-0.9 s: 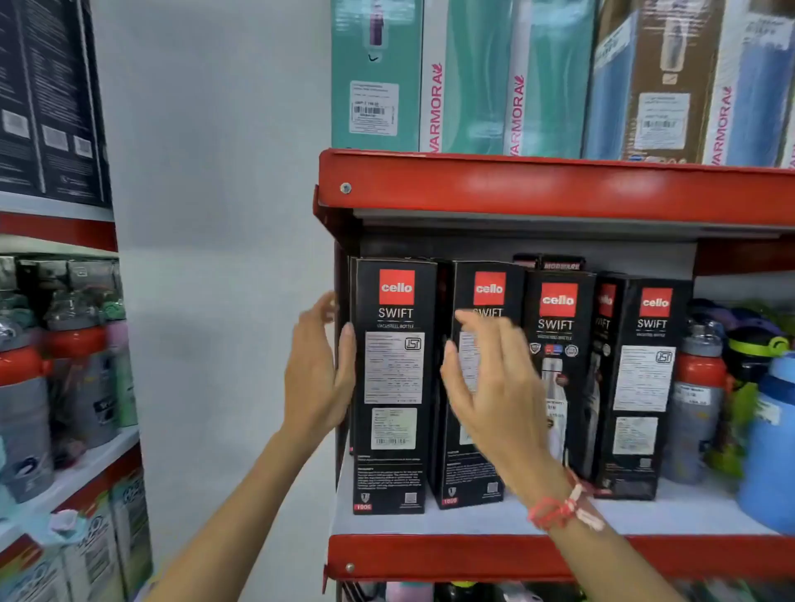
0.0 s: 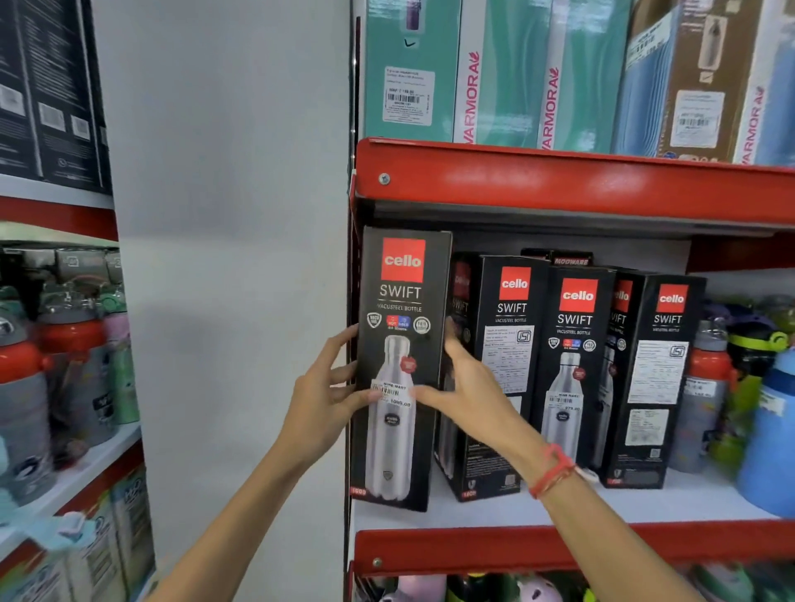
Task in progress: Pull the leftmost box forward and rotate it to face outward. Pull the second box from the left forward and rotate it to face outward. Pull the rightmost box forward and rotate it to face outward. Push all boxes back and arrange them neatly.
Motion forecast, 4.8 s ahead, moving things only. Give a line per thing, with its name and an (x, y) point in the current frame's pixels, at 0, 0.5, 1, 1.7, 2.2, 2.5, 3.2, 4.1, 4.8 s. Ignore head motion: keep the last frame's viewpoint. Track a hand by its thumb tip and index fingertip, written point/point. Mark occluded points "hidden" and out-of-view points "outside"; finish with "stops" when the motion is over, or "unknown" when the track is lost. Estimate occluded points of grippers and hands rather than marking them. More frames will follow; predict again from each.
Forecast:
tall black Cello Swift bottle box: (494, 376) (494, 376) (497, 379) (523, 360) (502, 378) stops
shorter black Cello Swift bottle box: (650, 380) (650, 380) (650, 380) (650, 380) (650, 380) (650, 380) (687, 370) (652, 382) (658, 382)
left hand: (377, 393)/(362, 330) (382, 401)/(363, 334) (409, 380)/(388, 341) (540, 410)/(482, 333) (511, 413)/(458, 360) (504, 388)/(492, 332) (720, 423)/(637, 346) (645, 404)/(619, 340) (400, 408)/(363, 390)
right hand: (406, 393)/(433, 319) (428, 382)/(441, 338) (461, 383)/(547, 335) (543, 379)/(541, 306) (509, 379)/(516, 325) (622, 346)/(629, 335) (746, 380)/(718, 322) (668, 389)/(662, 337) (449, 431)/(448, 404)

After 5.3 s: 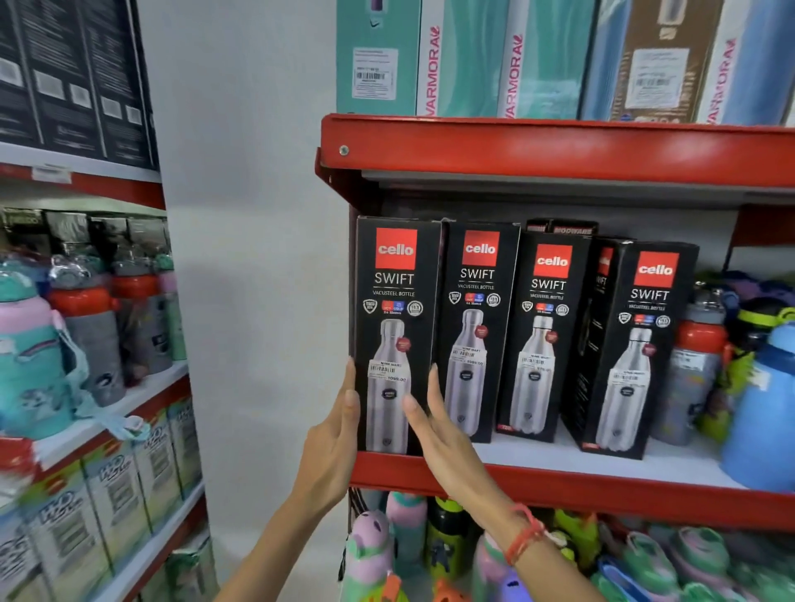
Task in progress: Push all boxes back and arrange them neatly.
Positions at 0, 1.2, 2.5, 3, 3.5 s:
tall black Cello Swift bottle box: (473, 333) (480, 347) stops
shorter black Cello Swift bottle box: (542, 338) (542, 338) (556, 349) (570, 360) (569, 358)
left hand: (352, 391)/(352, 355) (463, 411)/(434, 389) (587, 400)/(527, 380) (594, 436)/(535, 407) (683, 406)/(604, 382)
right hand: (407, 394)/(434, 356) (531, 406)/(519, 374) (606, 400)/(582, 382) (621, 434)/(603, 398) (670, 398)/(667, 379)

